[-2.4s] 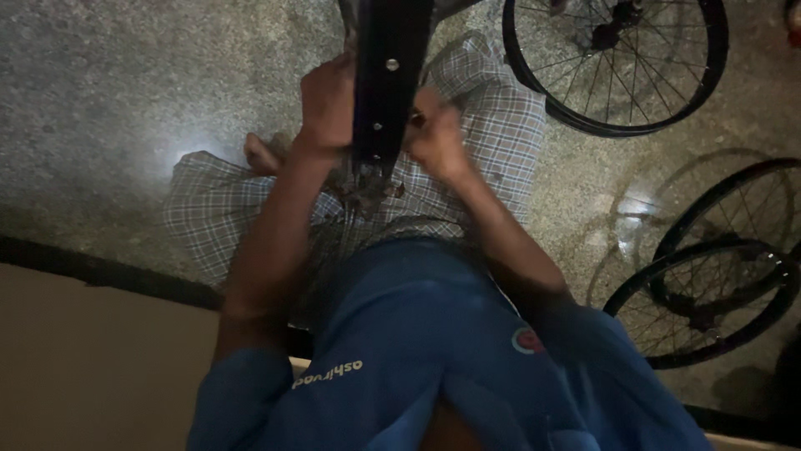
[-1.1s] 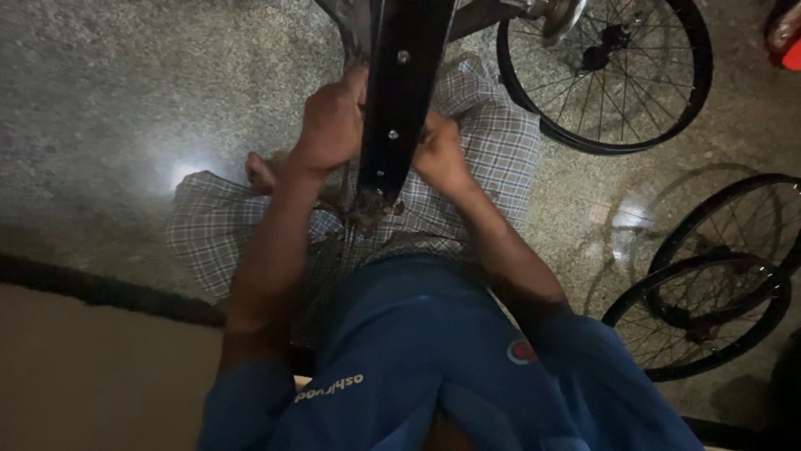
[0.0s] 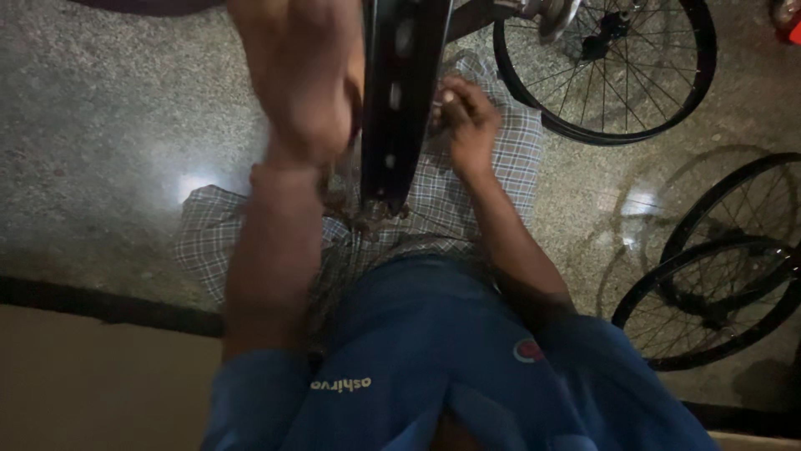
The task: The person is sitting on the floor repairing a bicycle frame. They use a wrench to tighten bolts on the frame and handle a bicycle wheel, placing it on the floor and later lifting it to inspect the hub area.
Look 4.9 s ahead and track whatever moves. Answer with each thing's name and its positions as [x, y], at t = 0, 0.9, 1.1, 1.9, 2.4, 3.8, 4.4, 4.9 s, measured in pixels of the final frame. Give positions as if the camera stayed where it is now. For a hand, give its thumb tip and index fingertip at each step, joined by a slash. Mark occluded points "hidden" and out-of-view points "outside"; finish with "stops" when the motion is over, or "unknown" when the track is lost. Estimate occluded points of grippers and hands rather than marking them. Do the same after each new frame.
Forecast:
black spoked bicycle wheel: [400, 69] [408, 75] [408, 75] [408, 75] [408, 75] [395, 79] [386, 80] [360, 73]
left hand: [302, 21]/[331, 20] [301, 145]/[312, 151] [307, 148]/[317, 154] [322, 153]/[332, 160] [335, 159]/[337, 156] [369, 202]/[353, 208] [370, 178]/[367, 167] [357, 107]/[351, 97]
right hand: [445, 92]/[443, 77] [434, 87]/[423, 82] [436, 87]/[422, 81] [439, 85]/[423, 77] [437, 86]/[423, 84] [416, 85]/[422, 97] [423, 85]/[425, 73] [402, 99]/[388, 84]

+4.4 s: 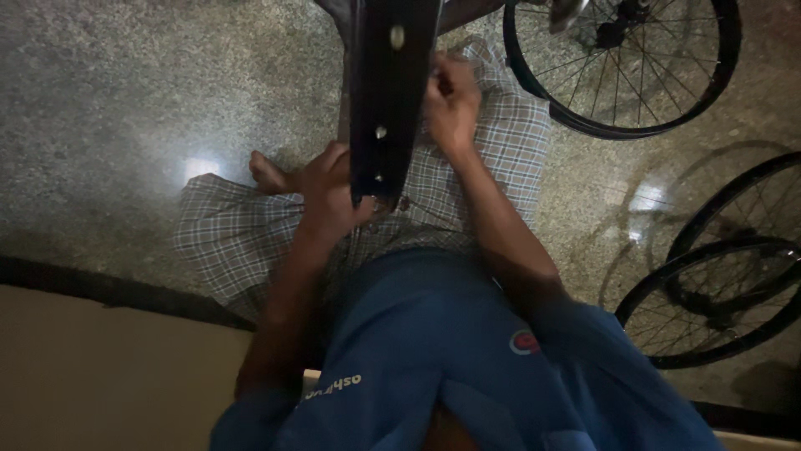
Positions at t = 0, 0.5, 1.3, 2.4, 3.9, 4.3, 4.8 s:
black spoked bicycle wheel: [390, 69] [364, 61] [375, 60] [388, 61] [410, 73] [396, 67] [407, 60]
left hand: [373, 173]/[370, 161] [360, 98]/[354, 87] [380, 108]/[375, 96] [372, 95]/[360, 64] [389, 114]/[365, 116] [357, 148]/[357, 153] [386, 105]/[370, 67]
right hand: [429, 73]/[432, 61] [407, 88]/[392, 73] [402, 120]/[393, 117] [384, 126]/[386, 120] [393, 136]/[393, 126] [392, 162]/[390, 149] [392, 130]/[391, 127]

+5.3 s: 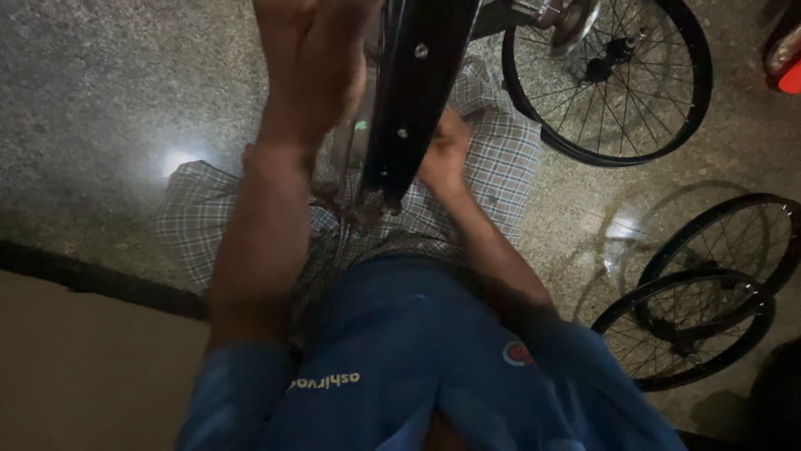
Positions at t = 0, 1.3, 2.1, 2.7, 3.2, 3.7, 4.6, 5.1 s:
black spoked bicycle wheel: [417, 69] [405, 58] stops
silver ring spoke wrench: hidden [432, 130] [432, 132] [481, 111] [523, 71] outside hidden hidden
round metal truing stand knob: [574, 24] [574, 24] [574, 24] [574, 24] [580, 19] [587, 15] [602, 2] [570, 45]
left hand: [358, 2]/[364, 23] [374, 40]/[363, 28] [367, 39]/[363, 22] [346, 50]/[337, 29] unknown
right hand: [412, 115]/[410, 118] [438, 130]/[432, 112] [440, 134]/[432, 114] [485, 108]/[486, 84] outside outside outside [531, 3]/[528, 24]

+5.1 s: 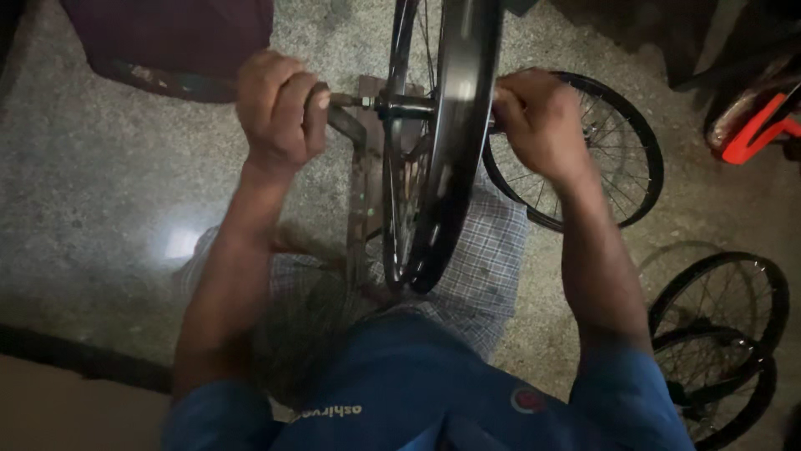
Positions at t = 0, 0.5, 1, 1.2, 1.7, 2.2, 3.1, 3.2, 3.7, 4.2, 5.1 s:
black spoked bicycle wheel: [448, 113] [448, 113] [448, 91] [444, 94] [430, 90] [463, 80] [386, 24] [380, 28] [403, 96] stops
black spoked bicycle wheel: [701, 395] [701, 395] [701, 395] [701, 395] [701, 395] [701, 395] [701, 395] [701, 395] [701, 395] [701, 395] [662, 417]
silver ring spoke wrench: hidden [534, 54] [595, 76] [548, 107] [564, 115] [585, 85] [490, 75] [495, 76] [515, 68] [685, 257] [662, 391]
round metal truing stand knob: [541, 119] [542, 106] [550, 97] [543, 104] [550, 102] [541, 122] [524, 159] stops
round metal truing stand knob: [265, 98] [256, 70] [288, 55] stops
left hand: [328, 87]/[314, 82] [331, 23]/[318, 2] [411, 131]/[409, 121] [413, 134]/[409, 128] [403, 119]/[416, 115] [426, 107]/[418, 108] [406, 38]/[397, 45] [406, 41]/[393, 49] [457, 37]/outside [623, 219]/[634, 176] [589, 365]/[607, 340]
right hand: [503, 90]/[504, 105] [491, 78]/[499, 79] [516, 67]/[527, 40] [487, 108]/[514, 63] [503, 106]/[539, 68] [529, 90]/[563, 45] [438, 103]/[456, 56] [443, 94]/[458, 48] [456, 95]/[484, 38] [608, 236]/[671, 214] [576, 358]/[582, 358]

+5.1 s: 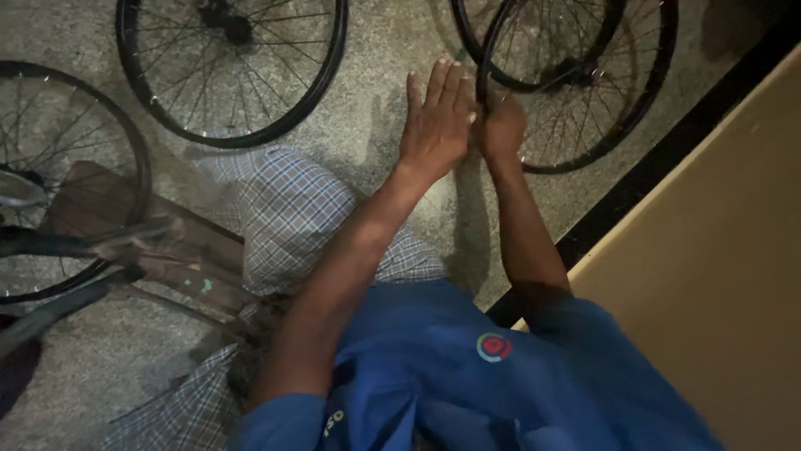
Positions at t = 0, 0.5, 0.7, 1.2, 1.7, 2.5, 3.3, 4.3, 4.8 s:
black spoked bicycle wheel: [576, 73] [522, 92] [523, 87] [532, 63] outside outside outside stops
black spoked bicycle wheel: [538, 18] [538, 18] [538, 18] [538, 18] [538, 18] outside outside outside outside
silver ring spoke wrench: [529, 76] [582, 94] hidden hidden hidden hidden hidden hidden hidden
left hand: [471, 117]/[463, 78] [436, 137]/[427, 102] [415, 150]/[402, 127] [381, 114]/[364, 85] [230, 31]/[174, 32] [256, 37]/[203, 30] [311, 34]/[279, 12] [1, 266]/outside [0, 312]/outside
right hand: [478, 106]/[484, 99] [529, 91]/[565, 74] [528, 104]/[555, 93] [524, 79]/[549, 62] outside outside outside [66, 226]/[39, 209] [79, 253]/[74, 259]

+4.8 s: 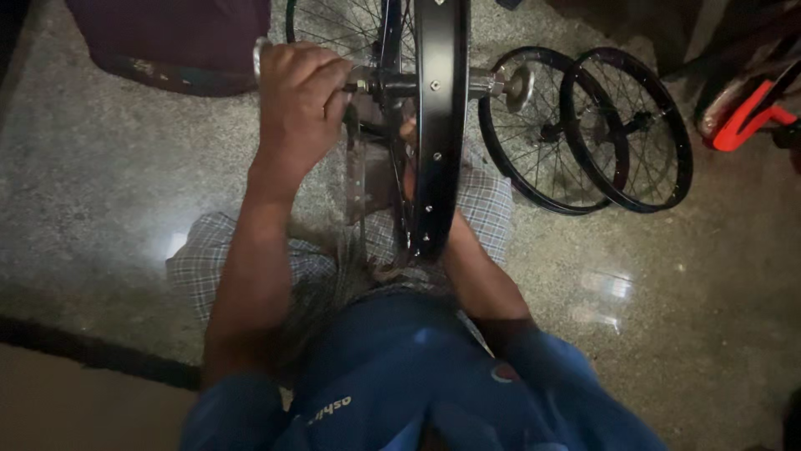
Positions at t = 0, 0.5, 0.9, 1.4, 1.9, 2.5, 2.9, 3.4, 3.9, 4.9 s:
black spoked bicycle wheel: [429, 90] [410, 84] [429, 84] [425, 81] [416, 79] [420, 80] [424, 84] [418, 84] [419, 83] [425, 82]
left hand: [340, 86]/[349, 73] [353, 80]/[353, 70] [350, 74]/[352, 67] [278, 43]/[278, 84] [356, 108]/[363, 108] [386, 98]/[384, 95] [385, 108]/[384, 94] [384, 109]/[377, 104] [385, 103]/[379, 100] [389, 101]/[383, 95]
right hand: [403, 115]/[390, 113] [414, 111]/[416, 99] [411, 117]/[410, 120] [422, 113]/[414, 124] [432, 104]/[416, 114] [410, 106]/[409, 109] [404, 118]/[399, 120] [590, 106]/[601, 94] [548, 68]/[518, 63] [549, 68]/[522, 64]

